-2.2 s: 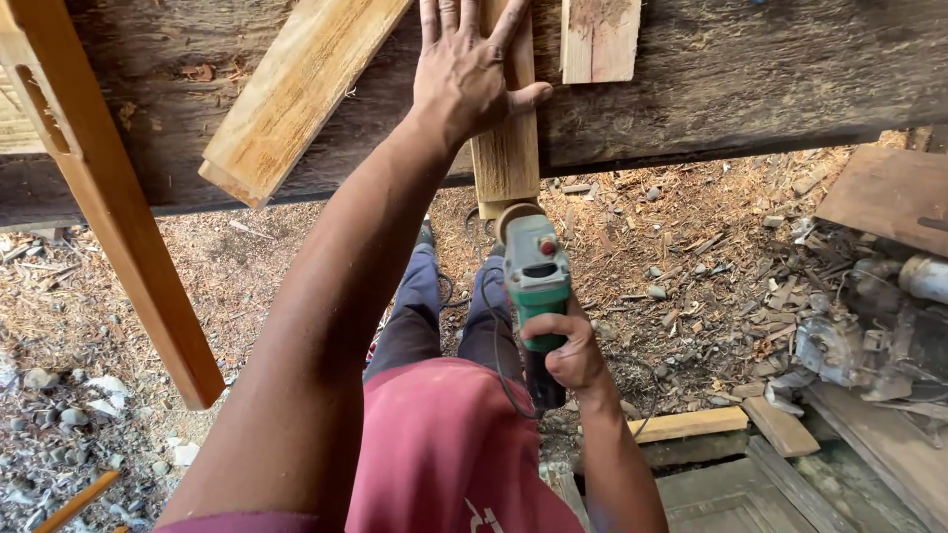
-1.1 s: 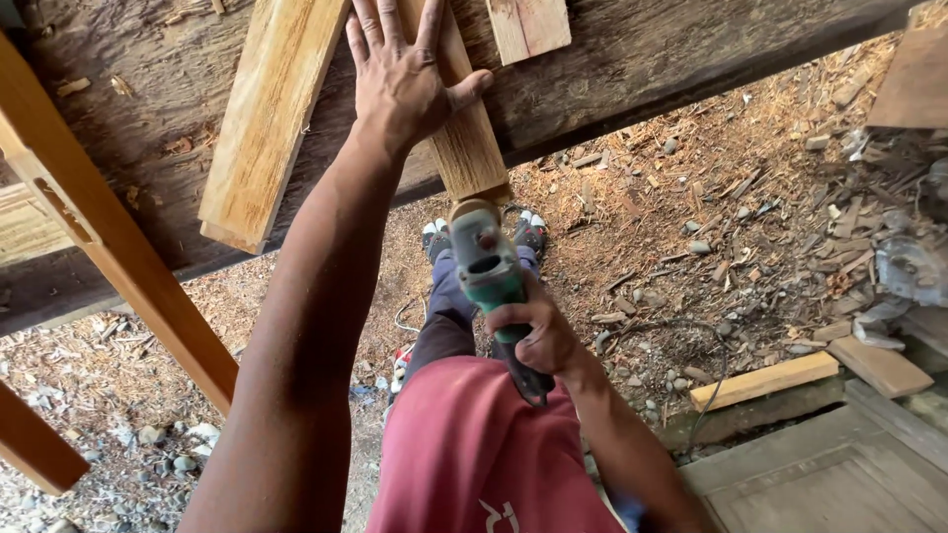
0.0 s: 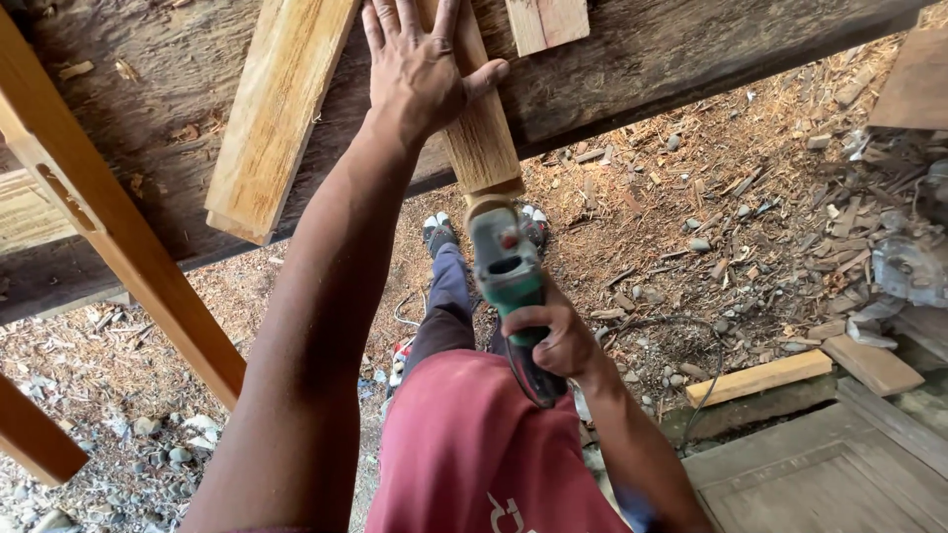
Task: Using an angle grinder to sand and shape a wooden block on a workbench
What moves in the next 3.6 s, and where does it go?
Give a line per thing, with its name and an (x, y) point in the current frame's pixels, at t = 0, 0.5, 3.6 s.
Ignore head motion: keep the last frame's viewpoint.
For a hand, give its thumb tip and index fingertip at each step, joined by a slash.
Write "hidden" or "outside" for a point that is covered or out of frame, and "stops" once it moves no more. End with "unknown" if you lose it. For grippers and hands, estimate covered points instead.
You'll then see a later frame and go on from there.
green angle grinder: (512, 290) (505, 282) (543, 277)
wooden block with tenon ends: (470, 92) (469, 92) (473, 111)
left hand: (508, 61)/outside (507, 63)/outside (507, 63)/(454, 55)
right hand: (543, 346)/(509, 334) (537, 341)/(500, 326) (560, 338)/(528, 321)

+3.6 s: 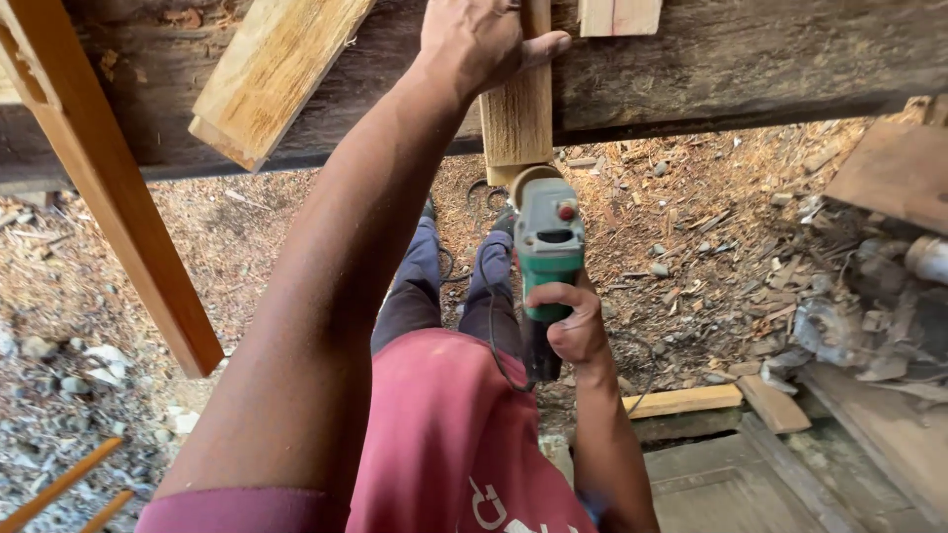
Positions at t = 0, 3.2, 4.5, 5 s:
green angle grinder: (551, 266) (493, 276) (571, 270) (531, 266)
right hand: (555, 330)/(528, 308) (520, 332)/(481, 318) (585, 333)/(558, 312) (557, 333)/(521, 310)

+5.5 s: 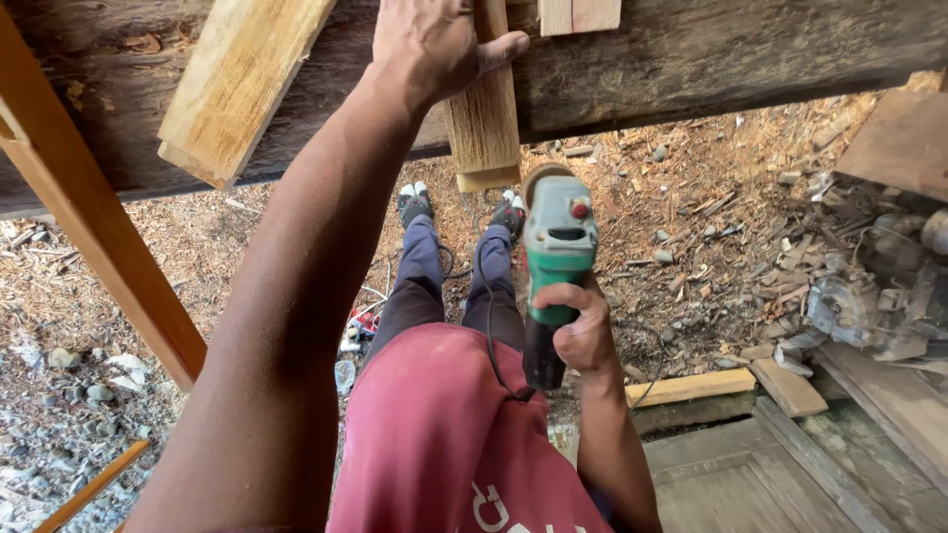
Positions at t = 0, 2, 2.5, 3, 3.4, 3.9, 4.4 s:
green angle grinder: (558, 266) hidden (656, 355) (469, 315) (461, 302) (452, 301) (497, 299)
wooden block with tenon ends: (481, 83) (285, 56) (417, 44) (434, 84) (443, 99) (445, 108) (443, 109)
left hand: (521, 38)/outside (312, 86)/(275, 21) (394, 71)/(481, 46) (449, 185)/(472, 6) (460, 161)/(474, 8) (459, 151)/(474, 13) (458, 144)/(471, 13)

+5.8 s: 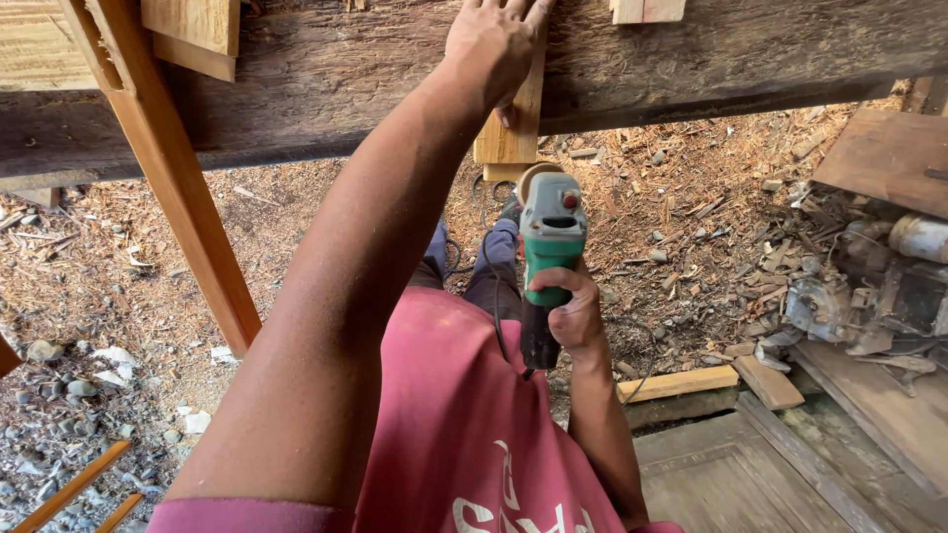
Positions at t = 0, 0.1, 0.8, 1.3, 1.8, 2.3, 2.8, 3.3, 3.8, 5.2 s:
green angle grinder: (551, 255) (557, 255) (536, 259) (538, 259) (506, 263) (531, 260) (512, 255) (525, 263) (478, 263) (490, 259)
wooden block with tenon ends: (514, 77) (514, 78) (515, 80) (511, 87) (511, 78) (518, 72) (520, 55) (514, 74) (515, 83) (503, 36)
left hand: (515, 126)/outside (515, 119)/outside (515, 127)/(538, 4) (517, 98)/(491, 53) (512, 119)/outside (522, 135)/outside (524, 137)/outside (516, 136)/outside (521, 135)/(536, 5) (504, 85)/outside
right hand: (556, 312)/(533, 292) (550, 312)/(535, 294) (544, 315)/(517, 297) (546, 308)/(522, 296) (521, 317)/(495, 299) (542, 313)/(514, 294) (531, 310)/(500, 291) (542, 315)/(511, 301) (500, 307)/(466, 297) (505, 303)/(484, 300)

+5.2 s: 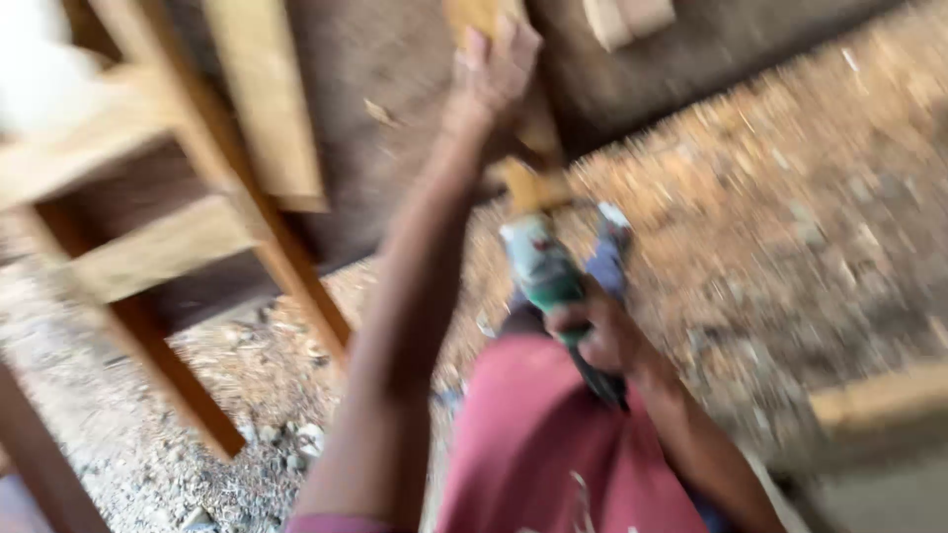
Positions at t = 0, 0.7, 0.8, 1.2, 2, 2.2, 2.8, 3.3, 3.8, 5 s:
green angle grinder: (552, 289) (607, 278) (583, 286) (552, 287) (559, 287) (579, 282) (712, 298) (659, 294) (547, 299) (584, 284)
wooden block with tenon ends: (508, 96) (510, 77) (513, 99) (514, 111) (518, 114) (518, 117) (506, 94) (469, 86) (477, 109) (484, 125)
left hand: (524, 133)/(528, 28) (543, 152)/(536, 33) (525, 122)/(534, 34) (504, 104)/(531, 34) (531, 146)/(531, 37) (538, 167)/(529, 37) (549, 105)/(467, 65) (477, 124)/(524, 90) (526, 189)/(488, 68) (516, 183)/(488, 70)
right hand: (579, 328)/(555, 329) (630, 329)/(596, 313) (610, 339)/(579, 323) (586, 334)/(550, 324) (593, 334)/(558, 326) (609, 331)/(575, 323) (721, 341)/(695, 316) (673, 349)/(649, 324) (586, 336)/(550, 338) (612, 327)/(580, 320)

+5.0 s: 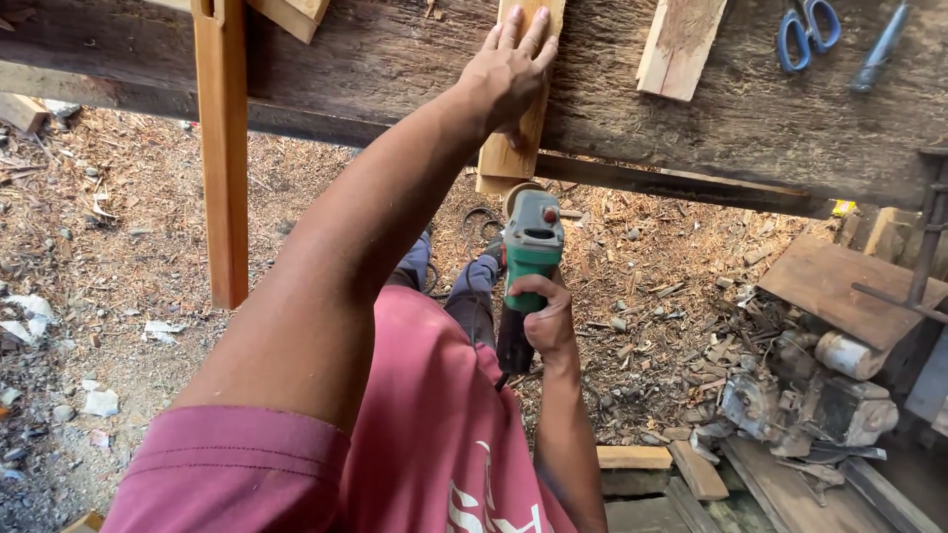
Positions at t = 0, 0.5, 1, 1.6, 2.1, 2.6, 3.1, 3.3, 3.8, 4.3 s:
green angle grinder: (529, 269) (533, 270) (534, 272) (578, 289) (495, 264) (511, 262) (545, 268) (502, 266) (541, 265) (486, 262)
right hand: (530, 317)/(512, 298) (531, 315)/(514, 298) (532, 320)/(514, 304) (566, 344)/(548, 323) (512, 312)/(482, 296) (524, 314)/(499, 296) (541, 317)/(526, 300) (511, 312)/(490, 297) (541, 314)/(524, 295) (502, 311)/(474, 295)

